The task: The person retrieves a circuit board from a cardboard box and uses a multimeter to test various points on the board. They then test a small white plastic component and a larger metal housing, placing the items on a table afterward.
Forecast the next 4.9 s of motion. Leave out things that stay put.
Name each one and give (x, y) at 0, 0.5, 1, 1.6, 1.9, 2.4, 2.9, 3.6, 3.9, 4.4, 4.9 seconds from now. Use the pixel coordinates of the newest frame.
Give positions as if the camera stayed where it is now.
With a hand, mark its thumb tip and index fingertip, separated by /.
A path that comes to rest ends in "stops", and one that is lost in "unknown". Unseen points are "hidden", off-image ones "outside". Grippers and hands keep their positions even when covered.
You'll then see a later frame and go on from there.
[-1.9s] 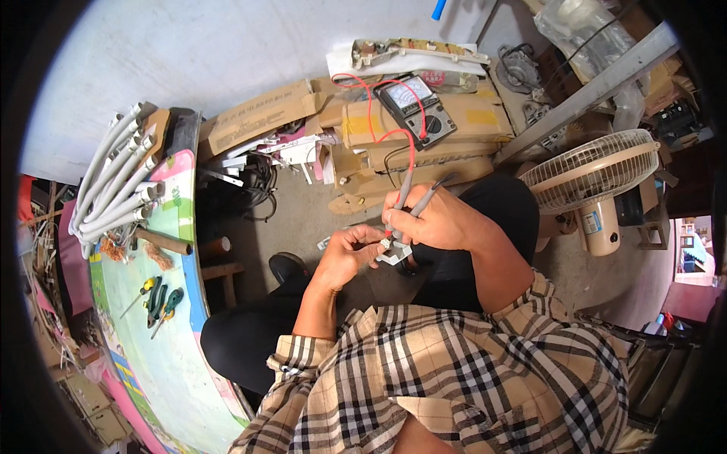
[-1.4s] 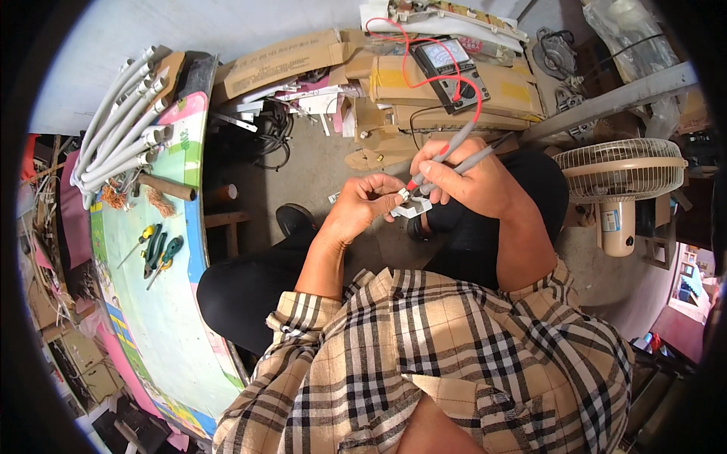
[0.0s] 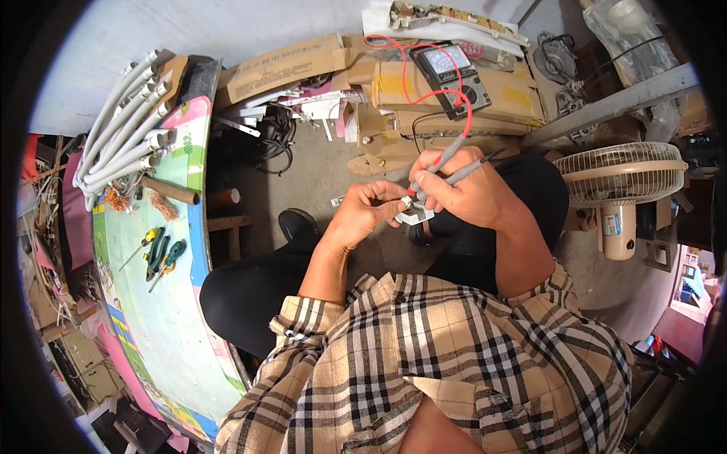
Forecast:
circuit board in grey housing: (413, 216) (413, 219) (411, 215) (412, 215) (416, 219) (415, 215) (407, 204) (387, 203) (382, 204) (379, 206) (381, 216)
red-tipped multimeter probe: (440, 162) (431, 166) (432, 158) (433, 157) (429, 162) (437, 152) (456, 136) (395, 171) (395, 174) (403, 176) (406, 135)
black-tipped multimeter probe: (454, 178) (447, 180) (449, 172) (446, 170) (446, 173) (452, 162) (475, 151) (399, 183) (395, 181) (386, 178) (393, 196)
left hand: (406, 204)/(408, 199) (405, 209)/(408, 203) (405, 207)/(408, 199) (405, 206)/(409, 198) (407, 211)/(409, 202) (406, 206)/(408, 201) (398, 195)/(399, 188) (375, 161)/(392, 178) (375, 167)/(381, 177) (360, 166)/(369, 174) (374, 174)/(377, 184)
right hand: (422, 175)/(425, 185) (419, 185)/(426, 188) (419, 176)/(420, 183) (418, 176)/(425, 182) (420, 179)/(427, 185) (422, 167)/(432, 179) (448, 134)/(430, 143) (385, 173)/(383, 154) (380, 187)/(377, 160) (393, 200)/(386, 165) (397, 130)/(385, 139)

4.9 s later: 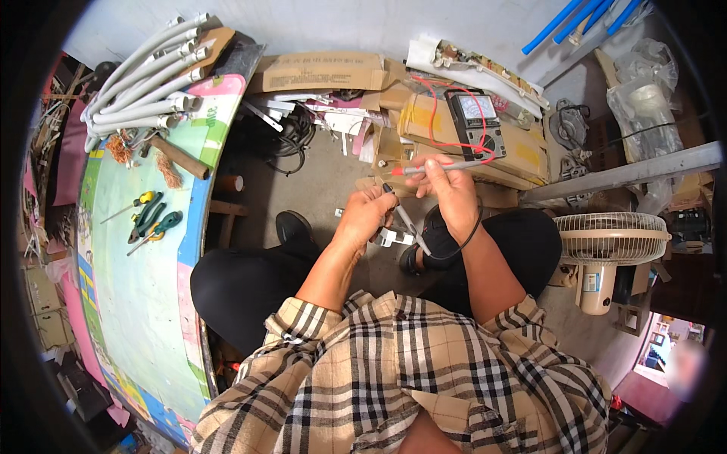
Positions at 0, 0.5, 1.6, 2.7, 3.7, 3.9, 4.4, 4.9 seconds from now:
circuit board in grey housing: (391, 237) (393, 235) (389, 211) (361, 176) (383, 174) (378, 132) (315, 75) (304, 94)
red-tipped multimeter probe: (434, 168) (431, 172) (417, 195) (425, 185) (469, 192) (496, 174) (504, 171) (548, 98)
black-tipped multimeter probe: (407, 221) (404, 221) (392, 194) hidden (429, 224) (486, 214) (474, 218) (556, 143)
left hand: (394, 197)/(394, 206) (392, 197)/(392, 205) (372, 178)/(377, 185) (338, 150)/(352, 160) (343, 169)/(357, 160) (314, 132)/(329, 111) (290, 70)/(303, 67) (326, 102)/(332, 101)
right hand: (428, 161)/(413, 167) (420, 167)/(407, 170) (385, 224)/(406, 207) (412, 170)/(400, 170) (445, 189)/(443, 173) (525, 179)/(513, 155) (508, 146)/(493, 154) (611, 90)/(566, 84)

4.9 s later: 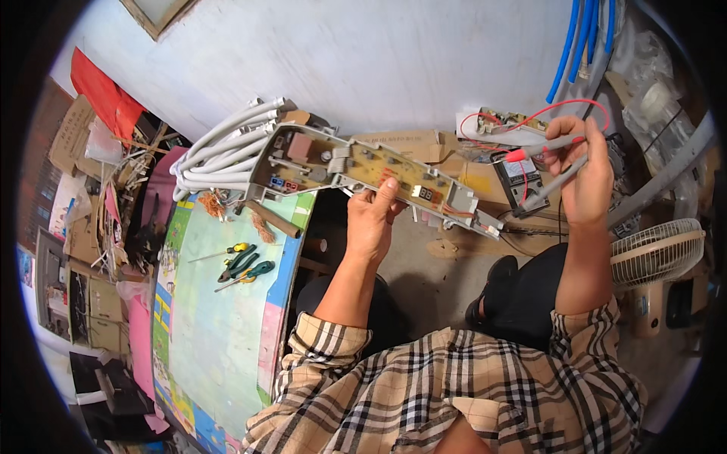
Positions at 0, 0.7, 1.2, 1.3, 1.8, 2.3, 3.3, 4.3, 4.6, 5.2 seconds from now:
circuit board in grey housing: (375, 174) (404, 190) (394, 204) (395, 205) (413, 211) (392, 198) (370, 245) stops
red-tipped multimeter probe: (543, 148) (477, 207) (442, 258) (440, 263) (497, 186) (555, 163) (488, 223) (483, 226) stops
black-tipped multimeter probe: (557, 182) (491, 217) (451, 267) (449, 271) (509, 200) (565, 177) (496, 233) (491, 235) (490, 236) (486, 239)
left hand: (390, 180)/(395, 177) (425, 206)/(423, 199) (386, 188)/(394, 191) (390, 187)/(394, 190) (415, 194)/(413, 194) (421, 194)/(411, 185) (398, 243)/(384, 231) stops
right hand: (592, 120)/(554, 131) (467, 199)/(469, 199) (434, 264)/(430, 249) (431, 267)/(426, 252) (495, 188)/(487, 181) (561, 156)/(549, 156) (480, 220)/(477, 223) (472, 223)/(471, 226) (470, 225)/(470, 226) (469, 228)/(470, 226)

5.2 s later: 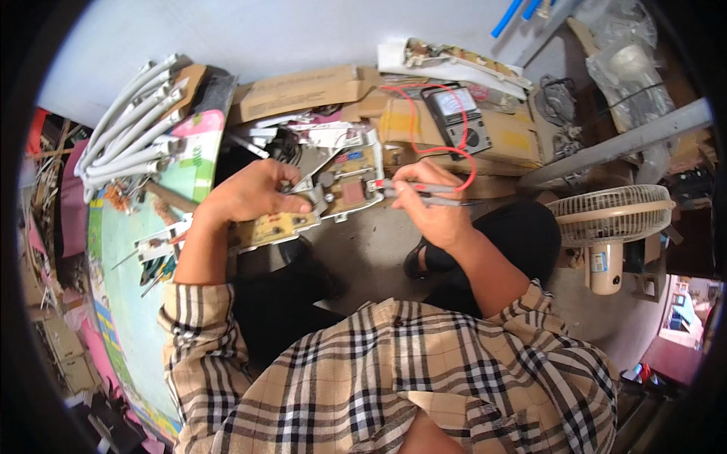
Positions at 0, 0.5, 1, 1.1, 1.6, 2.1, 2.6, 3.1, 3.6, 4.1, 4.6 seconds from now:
circuit board in grey housing: (278, 221) (276, 223) (277, 230) (276, 231) (280, 233) (282, 233) (281, 231) (283, 228) (289, 227) (291, 222) (310, 216)
red-tipped multimeter probe: (415, 186) (433, 166) (427, 168) (426, 168) (425, 167) (418, 173) (426, 165) (411, 179) (410, 181) (426, 172) (437, 161)
black-tipped multimeter probe: (424, 197) (444, 180) (436, 181) (435, 182) (433, 179) (426, 184) (437, 176) (422, 191) (418, 193) (428, 184) (439, 174)
left hand: (307, 211)/(297, 201) (311, 214)/(296, 201) (318, 221)/(306, 202) (319, 223)/(306, 202) (323, 222)/(309, 202) (325, 222)/(313, 201) (323, 220)/(309, 200) (324, 218)/(309, 202) (319, 219)/(306, 203) (328, 206)/(312, 191) (341, 196)/(325, 178)
right hand: (400, 185)/(401, 182) (426, 157)/(414, 158) (413, 161)/(403, 165) (412, 161)/(403, 165) (412, 159)/(404, 163) (402, 165)/(395, 168) (416, 156)/(405, 160) (395, 176)/(389, 174) (393, 178)/(390, 181) (410, 161)/(407, 166) (426, 147)/(417, 151)

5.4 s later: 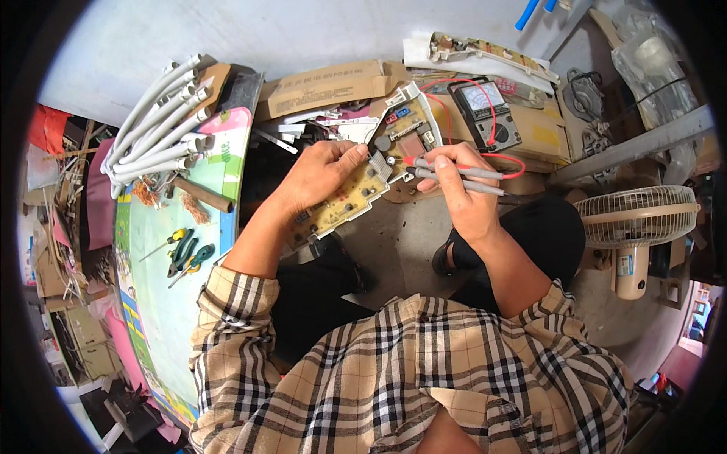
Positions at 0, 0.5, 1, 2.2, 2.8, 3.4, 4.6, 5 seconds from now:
circuit board in grey housing: (346, 195) (347, 195) (349, 194) (364, 186) (355, 161) (334, 121) (302, 126) (297, 124)
red-tipped multimeter probe: (453, 168) (451, 168) (464, 168) (475, 160) (459, 173) (451, 168) (443, 172) (442, 176)
black-tipped multimeter probe: (459, 182) (457, 181) (469, 183) (477, 175) (463, 188) (456, 184) (451, 186) (442, 187)
left hand: (367, 149)/(355, 169) (364, 147)/(356, 171) (368, 147)/(351, 168) (377, 149)/(352, 167) (356, 109)/(359, 138) (298, 70)/(322, 77) (235, 105)/(259, 98) (227, 112)/(251, 105)
right hand: (440, 158)/(431, 161) (439, 158)/(431, 163) (454, 155)/(442, 159) (464, 147)/(453, 142) (450, 162)/(438, 154) (442, 159)/(432, 153) (432, 162)/(423, 160) (419, 169)/(411, 166)

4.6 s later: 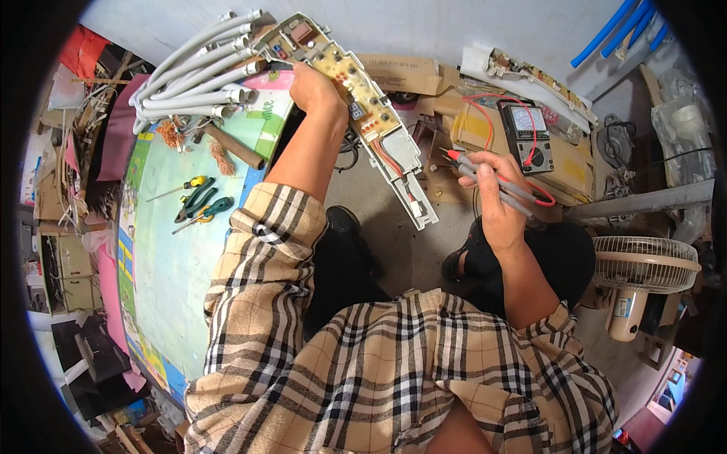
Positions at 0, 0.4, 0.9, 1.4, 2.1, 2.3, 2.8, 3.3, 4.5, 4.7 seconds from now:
circuit board in grey housing: (357, 102) (351, 99) (349, 83) (347, 92) (332, 87) (329, 87) (330, 89) (338, 86) (376, 81) (359, 79)
red-tipped multimeter probe: (491, 176) (485, 181) (452, 194) (470, 181) (461, 189) (457, 191) (458, 187) (463, 175) (520, 152) (489, 170)
black-tipped multimeter probe: (495, 191) (482, 191) (457, 193) (480, 178) (472, 183) (468, 187) (465, 182) (474, 166) (530, 146) (496, 165)
left hand: (296, 65)/(320, 64) (285, 69)/(309, 69) (287, 52)/(308, 45) (249, 42)/(333, 37) (229, 41)/(329, 17) (220, 46)/(328, 16) (220, 48)/(320, 16) (217, 49)/(324, 10) (235, 70)/(321, 9) (234, 29)/(332, 8)
right hand: (484, 164)/(474, 161) (466, 169)/(457, 165) (428, 202)/(431, 184) (463, 187)/(460, 171) (451, 196)/(448, 181) (444, 197)/(444, 185) (441, 198)/(444, 179) (448, 188)/(450, 165) (502, 164)/(513, 139) (466, 184)/(480, 156)

